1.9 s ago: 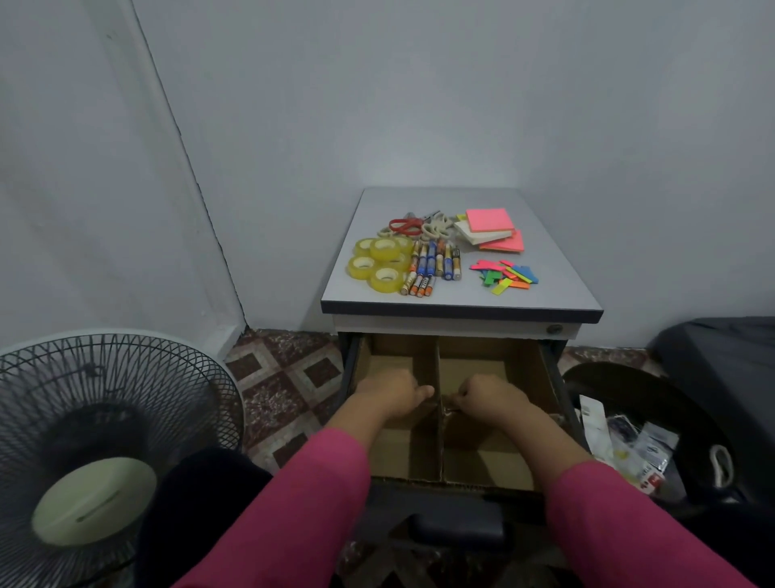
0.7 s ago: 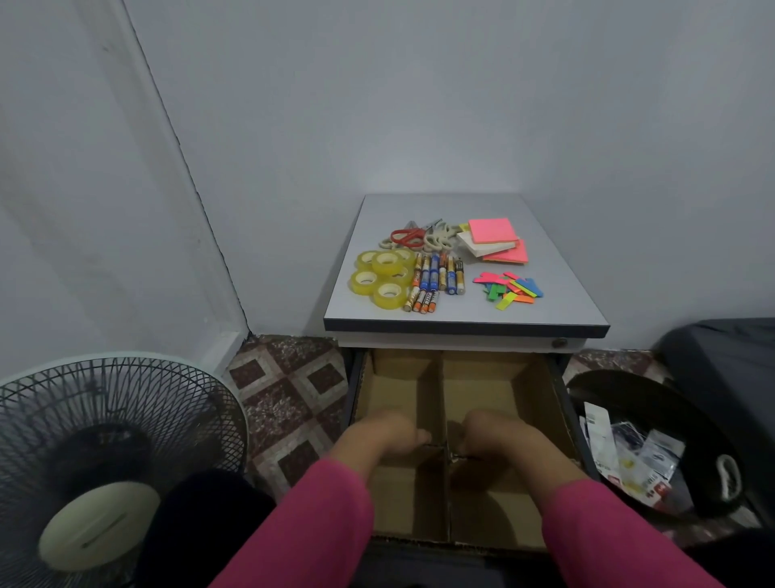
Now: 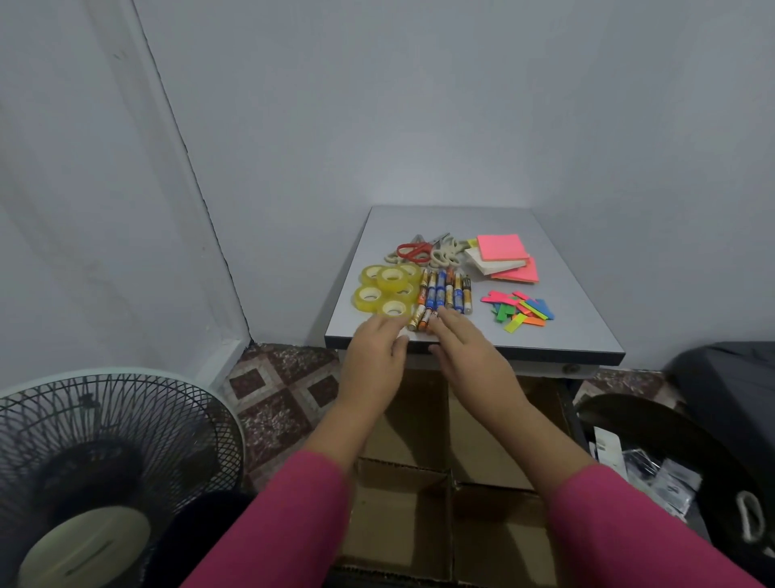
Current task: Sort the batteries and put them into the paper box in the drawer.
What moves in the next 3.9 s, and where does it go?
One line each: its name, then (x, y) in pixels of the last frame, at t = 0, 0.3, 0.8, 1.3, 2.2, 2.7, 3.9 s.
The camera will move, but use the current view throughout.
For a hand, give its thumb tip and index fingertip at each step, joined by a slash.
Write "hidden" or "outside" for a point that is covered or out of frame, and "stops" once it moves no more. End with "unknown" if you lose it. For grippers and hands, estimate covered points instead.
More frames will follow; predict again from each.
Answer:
gold battery: (417, 318) (418, 312) (417, 317) (416, 319) (418, 324) (418, 322) (399, 427)
bunch of small red batteries: (429, 321) (428, 321) (428, 321) (428, 323) (427, 326) (432, 324) (413, 523)
left hand: (403, 333)/(405, 312) (414, 331)/(416, 312) (416, 328)/(414, 323) (409, 326)/(412, 321) (412, 327)/(412, 317) (410, 328)/(410, 318) (377, 417)/(390, 416)
right hand: (435, 350)/(434, 319) (429, 347)/(413, 307) (435, 364)/(421, 329) (437, 367)/(419, 325) (439, 364)/(426, 334) (432, 363)/(420, 336) (411, 519)/(404, 516)

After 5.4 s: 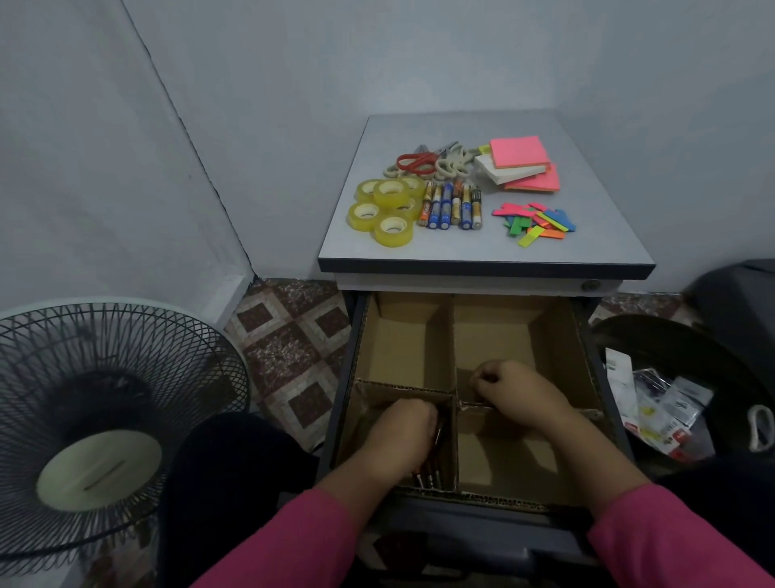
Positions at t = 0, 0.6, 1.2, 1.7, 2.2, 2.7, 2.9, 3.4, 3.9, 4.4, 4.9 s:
left hand: (420, 440)/(421, 441) (420, 467)/(415, 463) (421, 476)/(427, 461) (423, 470)/(441, 440) (418, 469)/(428, 453) (415, 458)/(421, 446) (415, 462)/(422, 452) (414, 465)/(421, 455) (413, 460)/(419, 453) (427, 387)/(433, 394) (462, 223)/(470, 204)
right hand: (472, 378)/(467, 385) (472, 376)/(468, 380) (473, 377)/(469, 381) (473, 377)/(467, 379) (473, 376)/(469, 383) (472, 376)/(468, 380) (473, 376)/(469, 380) (473, 376)/(469, 380) (473, 376)/(469, 380) (499, 321)/(495, 312) (480, 229)/(479, 213)

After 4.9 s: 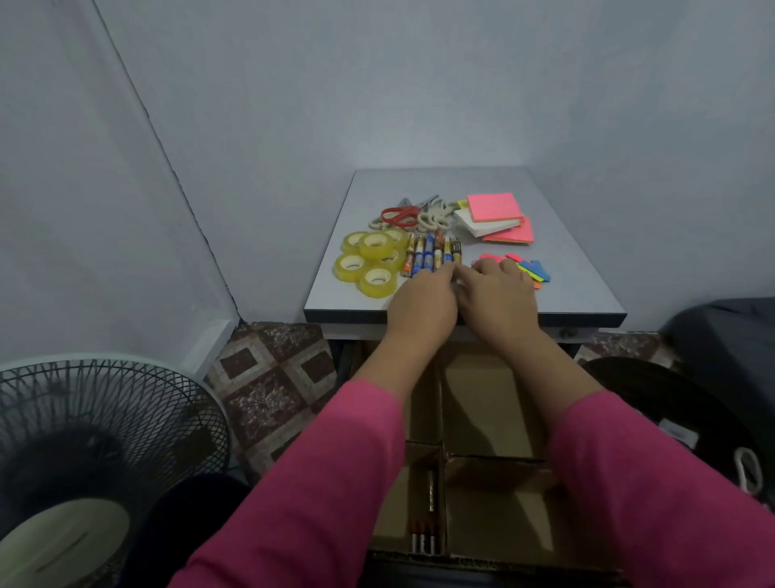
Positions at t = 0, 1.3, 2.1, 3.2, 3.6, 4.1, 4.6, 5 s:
blue battery: (447, 261) (409, 520) (407, 533) stops
gold battery: (457, 261) (464, 400) (422, 488) stops
left hand: (443, 275)/(450, 257) (396, 505)/(405, 499) (374, 489)/(380, 493) (393, 503)/(410, 479) (403, 500)/(417, 470) (401, 501)/(417, 467) (398, 499)/(413, 479) (411, 430)/(407, 452)
right hand: (461, 280)/(459, 265) (475, 401)/(487, 374) (409, 460)/(399, 459) (411, 450)/(407, 442) (414, 447)/(411, 437) (415, 448)/(412, 437) (417, 446)/(413, 435) (450, 387)/(445, 379)

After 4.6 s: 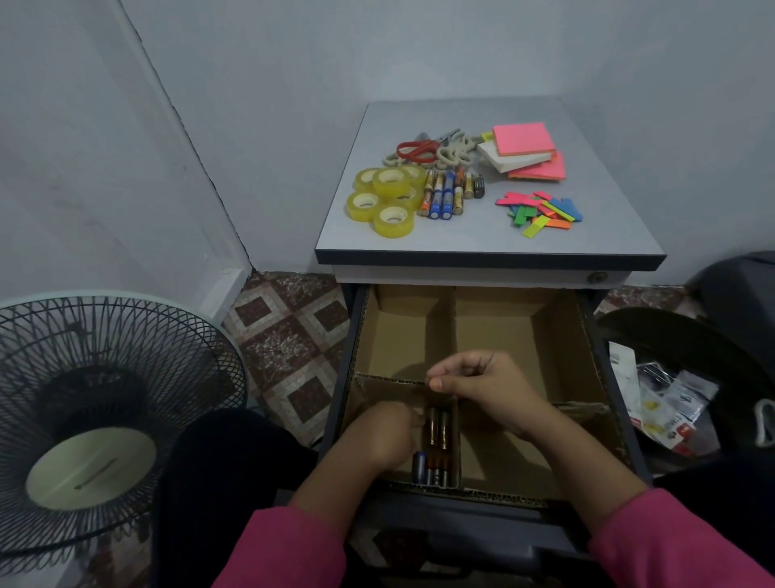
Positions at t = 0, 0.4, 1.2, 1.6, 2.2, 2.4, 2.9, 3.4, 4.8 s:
blue battery: (447, 206) (447, 206) (447, 200) (446, 219) (434, 322) (418, 431) (416, 462) (410, 465) (410, 465)
gold battery: (458, 201) (458, 201) (460, 201) (459, 226) (457, 306) (457, 363) (443, 387) hidden (424, 426)
left hand: (411, 437)/(426, 420) (426, 372)/(423, 392) (449, 208)/(450, 200) (436, 219)/(429, 222) (437, 321)/(433, 326) (415, 433)/(411, 431) (413, 468)/(407, 448) (387, 415)/(390, 417) (406, 433)/(407, 423)
right hand: (432, 387)/(429, 376) (469, 330)/(464, 320) (460, 215)/(459, 205) (454, 224)/(462, 218) (473, 302)/(463, 284) (469, 356)/(464, 341) (442, 384)/(438, 373) (416, 418)/(414, 422) (466, 372)/(466, 375)

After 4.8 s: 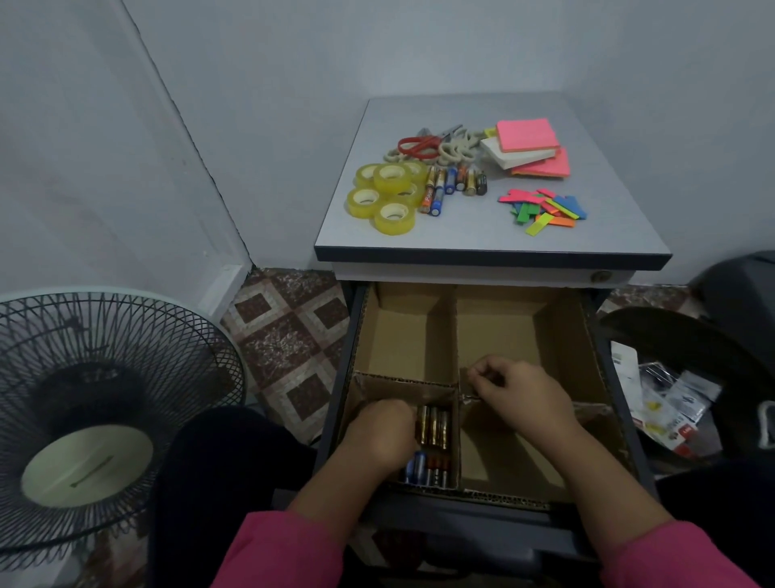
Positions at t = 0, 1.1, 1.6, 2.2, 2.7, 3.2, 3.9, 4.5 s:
orange and black battery: (426, 201) (435, 208) (448, 216) (424, 349) (403, 466) (375, 468) stops
blue battery: (437, 202) (444, 211) (467, 231) (471, 348) (464, 359) (413, 404) hidden hidden
left hand: (405, 433)/(406, 423) (425, 212)/(430, 200) (432, 217)/(435, 212) (412, 450)/(417, 432) (388, 434)/(395, 432) (362, 352)/(372, 362) stops
right hand: (467, 372)/(467, 375) (440, 220)/(445, 217) (464, 229)/(471, 210) (475, 356)/(468, 337) (468, 365)/(459, 345) (412, 416)/(409, 412) (410, 414)/(401, 422) (396, 438)/(399, 425)

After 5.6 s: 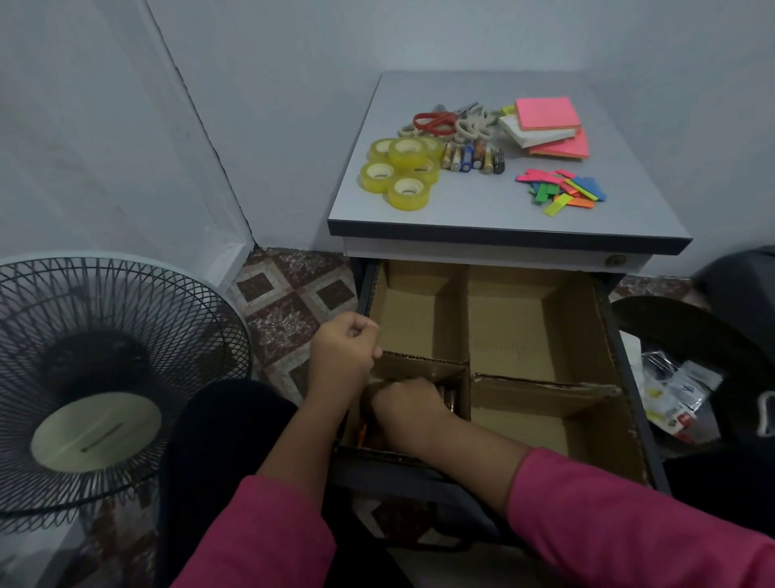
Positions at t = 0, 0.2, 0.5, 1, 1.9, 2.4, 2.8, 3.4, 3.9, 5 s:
orange and black battery: (363, 433) (365, 423) (369, 416) hidden hidden (371, 406) (369, 401) stops
right hand: (367, 415)/(375, 404) (367, 417)/(380, 403) (371, 399)/(377, 397) (375, 396)/(378, 390) (386, 385)/(373, 354) (375, 414)/(377, 401) (379, 399)/(374, 395) (395, 419)/(397, 411) (384, 414)/(382, 403) (387, 406)/(380, 397)

